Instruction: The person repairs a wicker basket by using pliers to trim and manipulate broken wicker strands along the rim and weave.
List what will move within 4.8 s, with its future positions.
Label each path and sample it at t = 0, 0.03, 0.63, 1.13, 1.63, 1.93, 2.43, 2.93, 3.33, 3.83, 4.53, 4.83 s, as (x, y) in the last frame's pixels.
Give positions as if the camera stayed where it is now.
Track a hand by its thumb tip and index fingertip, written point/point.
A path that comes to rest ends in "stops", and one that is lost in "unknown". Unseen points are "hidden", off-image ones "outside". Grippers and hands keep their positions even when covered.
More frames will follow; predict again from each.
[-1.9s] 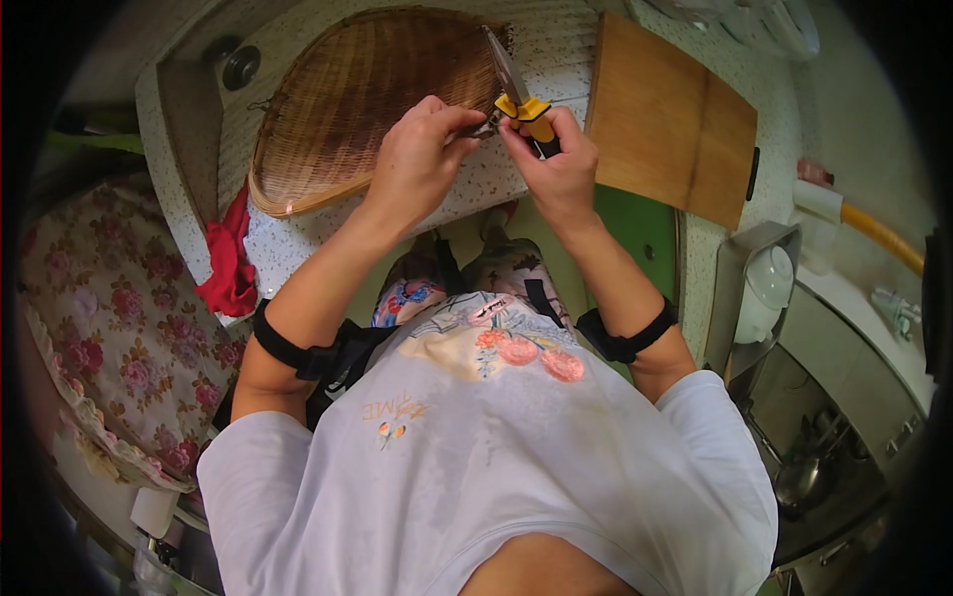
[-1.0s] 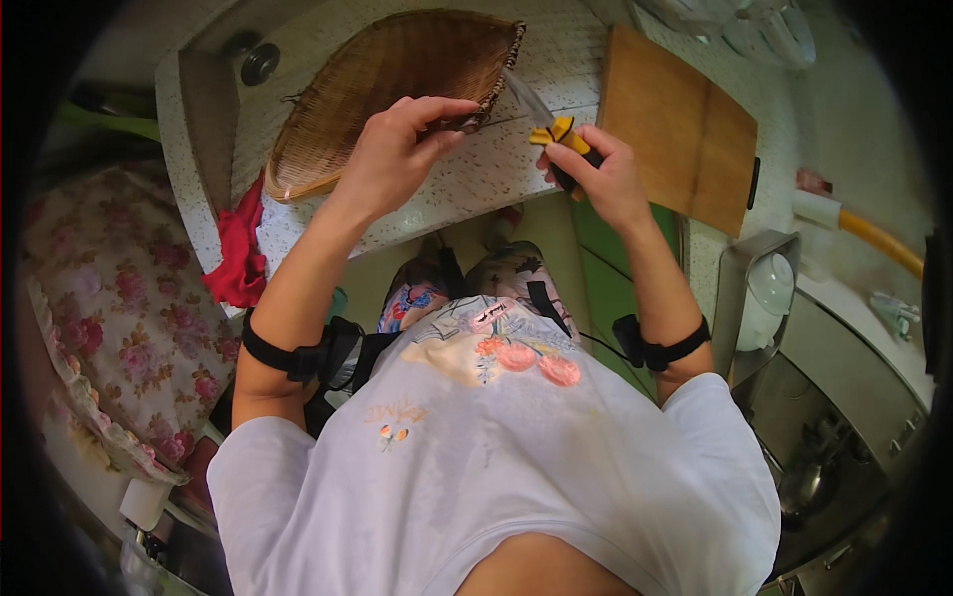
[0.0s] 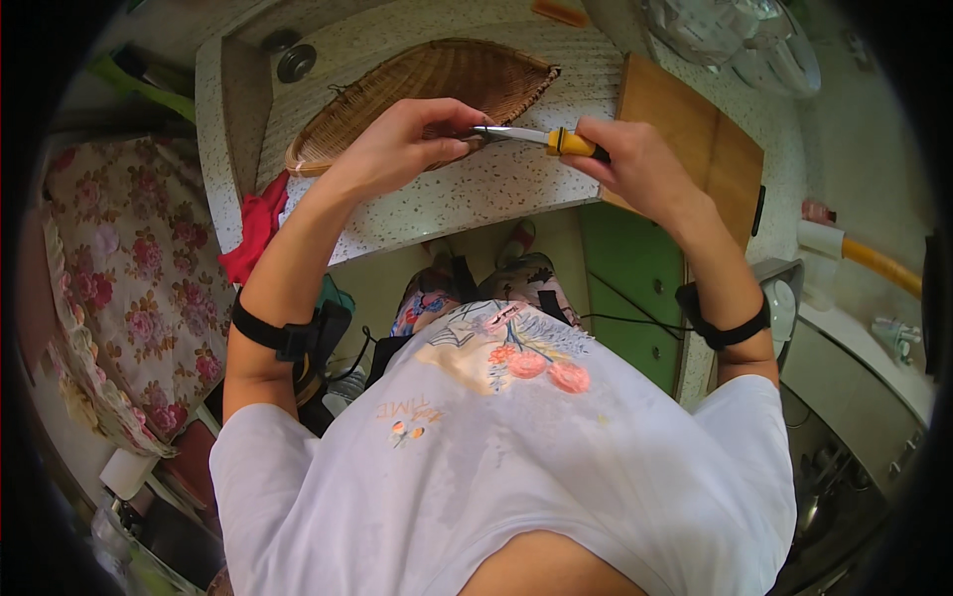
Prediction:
woven wicker basket: (417, 86) (418, 85) (414, 86) (401, 101) (405, 108) (404, 110) (402, 107) (411, 109) (429, 118) (436, 133) stops
yellow and black needle-nose pliers: (557, 142) (558, 137) (564, 107) (618, 125) (522, 113) (524, 120) (544, 123) (553, 131) (567, 164) (573, 200) (580, 216) (586, 207)
left hand: (463, 148)/(484, 124) (463, 147)/(486, 124) (480, 140)/(499, 114) (477, 146)/(494, 119) (494, 149)/(503, 124) (493, 150)/(500, 128) (499, 132)/(501, 108) (509, 157)/(510, 126) (513, 194)/(510, 184) (509, 227)/(509, 203) (521, 209)/(520, 200) (524, 207)/(523, 198)
right hand: (565, 164)/(580, 150) (569, 159)/(585, 140) (600, 99)/(603, 104) (608, 168)/(619, 141) (515, 138)/(533, 126) (519, 144)/(538, 131) (521, 138)/(545, 140) (532, 152)/(551, 147) (544, 184)/(560, 180) (544, 211)/(562, 204) (547, 224)/(570, 213) (553, 215)/(573, 209)

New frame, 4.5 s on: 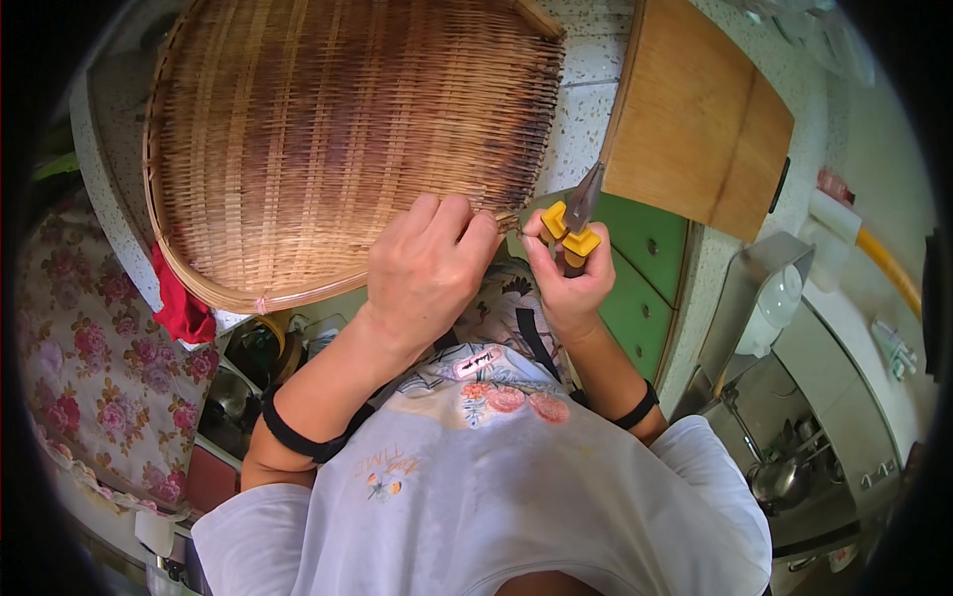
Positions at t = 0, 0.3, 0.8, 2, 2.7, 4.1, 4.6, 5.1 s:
woven wicker basket: (343, 137) (342, 139) (343, 139) (322, 29) (198, 115) (264, 124) (266, 138) (258, 135)
yellow and black needle-nose pliers: (570, 228) (579, 218) (576, 224) (585, 127) (395, 87) (701, 116) stops
left hand: (484, 237)/(480, 227) (488, 233)/(485, 223) (484, 239)/(488, 222) (397, 110)/(393, 78) (117, 86)/(151, 37) (225, 115)/(255, 60) (220, 89)/(242, 40) (196, 89)/(224, 32)
right hand: (522, 238)/(555, 222) (530, 227)/(559, 218) (526, 235)/(557, 222) (541, 173)/(570, 140) (391, 169)/(444, 109) (313, 62)/(337, 23) (302, 46)/(313, 22) (276, 48)/(298, 44)

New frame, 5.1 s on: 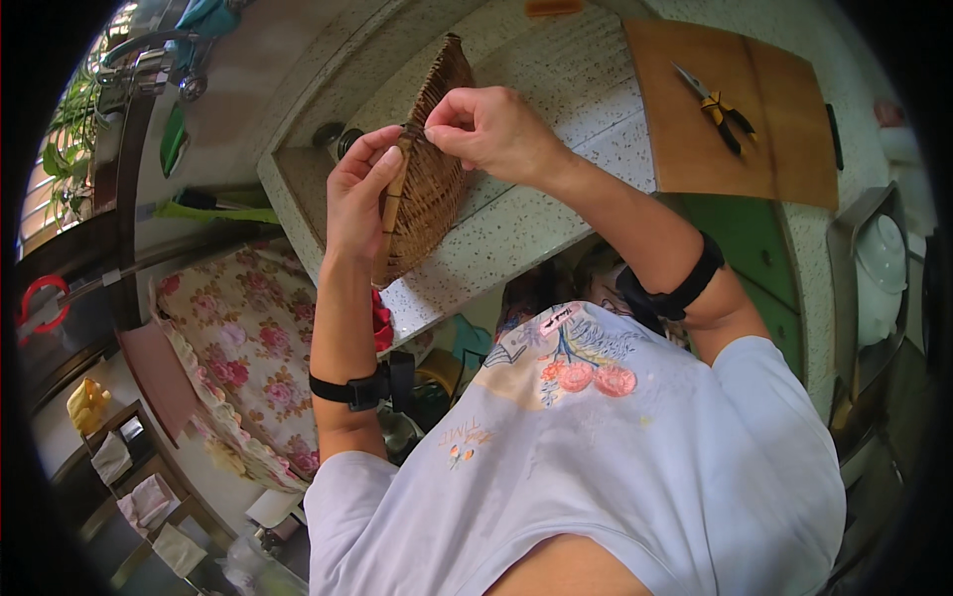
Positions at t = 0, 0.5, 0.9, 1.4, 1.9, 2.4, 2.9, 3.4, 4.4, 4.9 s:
woven wicker basket: (426, 171) (435, 176) (436, 143) (411, 123) (426, 183) (446, 213) (452, 217) (454, 214) (461, 215) (470, 223)
left hand: (395, 150)/(400, 129) (422, 160)/(421, 132) (450, 159)/(441, 133) (464, 155)/(447, 136) (544, 197)/(528, 179) (586, 238)/(568, 225) (576, 248)/(572, 235) (575, 252)/(577, 234) (573, 252)/(576, 221) (586, 260)/(588, 229)
right hand: (426, 133)/(434, 132) (443, 150)/(449, 145) (465, 148)/(477, 145) (485, 161)/(479, 147) (559, 195)/(552, 189) (595, 214)/(590, 221) (597, 213)/(588, 223) (599, 230)/(603, 226) (602, 234)/(606, 227) (609, 243)/(614, 238)

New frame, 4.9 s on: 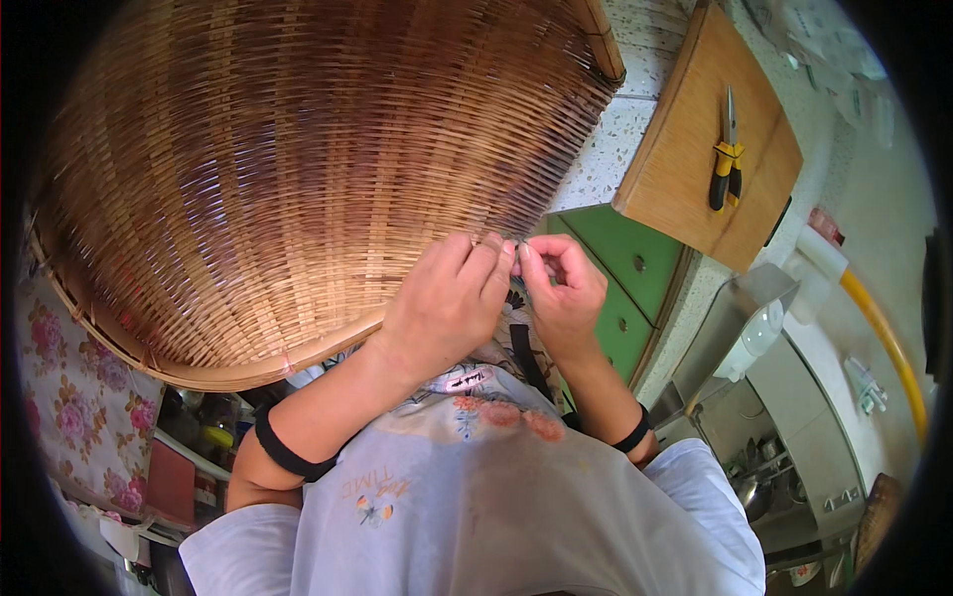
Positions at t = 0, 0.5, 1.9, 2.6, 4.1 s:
woven wicker basket: (305, 171) (307, 155) (311, 186) (313, 182) (282, 155)
yellow and black needle-nose pliers: (728, 150) (728, 150) (607, 275) (614, 288) (561, 263)
left hand: (490, 281)/(513, 241) (478, 275)/(512, 240) (496, 264)/(518, 223) (479, 262)/(515, 234) (447, 250)/(475, 220)
right hand: (520, 251)/(531, 248) (695, 172)/(738, 154) (616, 303)/(624, 246) (621, 305)/(624, 298) (572, 282)/(581, 290)

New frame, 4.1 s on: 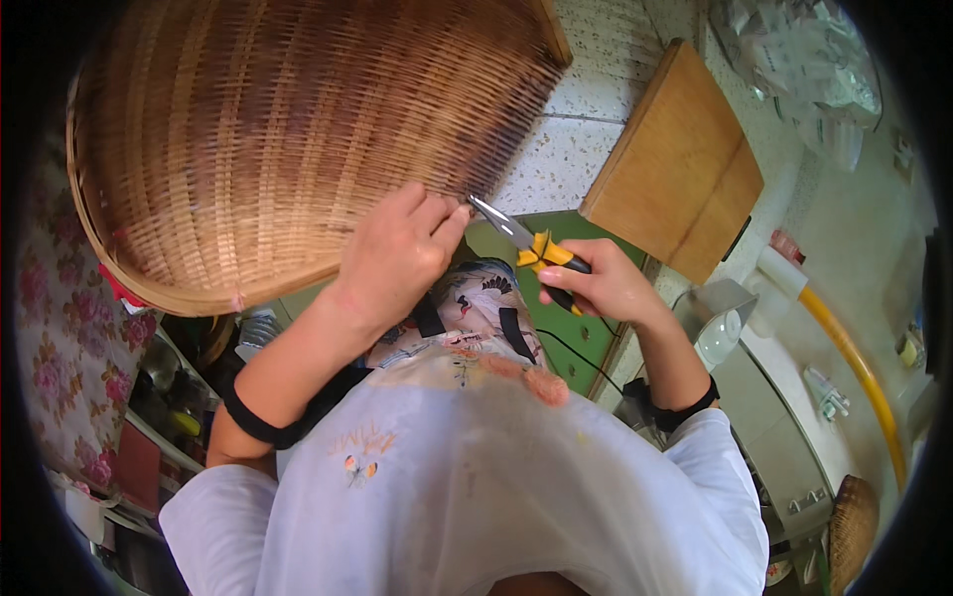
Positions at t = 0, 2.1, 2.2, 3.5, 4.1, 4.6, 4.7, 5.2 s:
woven wicker basket: (305, 131) (400, 76) (400, 74) (361, 57) (313, 84) (320, 112) (319, 109) (344, 118)
yellow and black needle-nose pliers: (536, 250) (493, 29) (477, 29) (492, 36) (496, 170) (540, 212) (544, 219) (501, 205)
left hand: (438, 232)/(465, 208) (378, 201)/(365, 150) (373, 204)/(361, 155) (370, 188)/(374, 151) (422, 250)/(394, 228) (415, 252)/(397, 240) (416, 250)/(398, 239) (398, 267)/(390, 254)
right hand: (543, 271)/(551, 280) (523, 103)/(557, 37) (523, 95)/(544, 30) (488, 92)/(510, 41) (502, 185)/(499, 147) (527, 253)/(532, 216) (538, 255)/(549, 216) (533, 233)/(549, 218)

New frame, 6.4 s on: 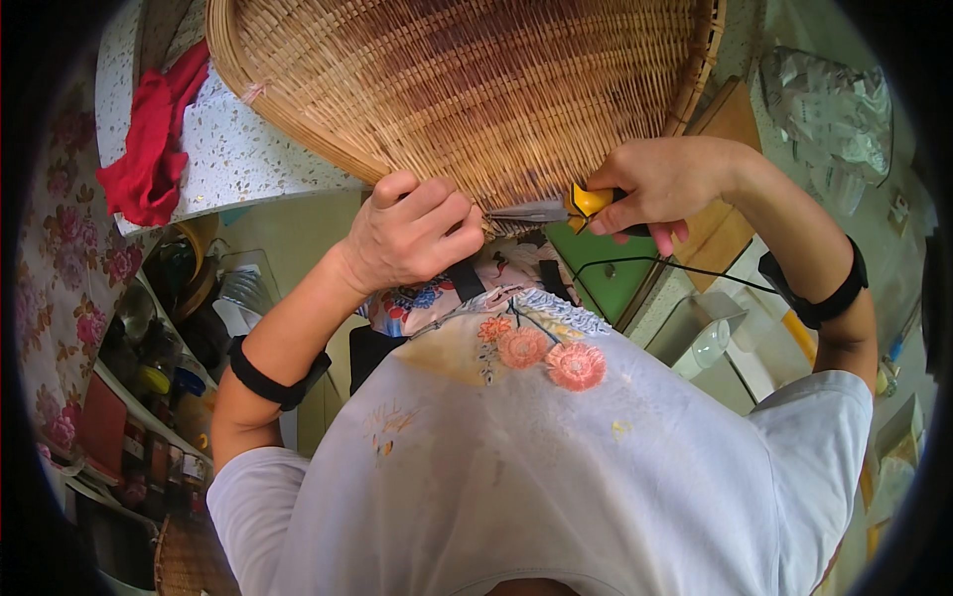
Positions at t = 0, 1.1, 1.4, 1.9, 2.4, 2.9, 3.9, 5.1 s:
woven wicker basket: (469, 72) (474, 71) (487, 70) (478, 64) outside outside outside (492, 20)
yellow and black needle-nose pliers: (578, 206) (579, 202) (577, 199) (587, 210) (648, 210) (645, 218) (606, 230) (581, 272)
left hand: (460, 225)/(468, 221) (464, 217)/(464, 224) (459, 223)/(475, 211) (479, 242)/(498, 227) (537, 136)/(546, 117) (558, 131)/(585, 106) (576, 130)/(599, 104) (529, 184)/(578, 154)
right hand: (598, 231)/(621, 227) (600, 227)/(617, 218) (600, 232)/(613, 210) (615, 246)/(618, 216) (665, 247)/(679, 213) (655, 251)/(681, 215) (601, 263)/(577, 237) (583, 303)/(560, 293)

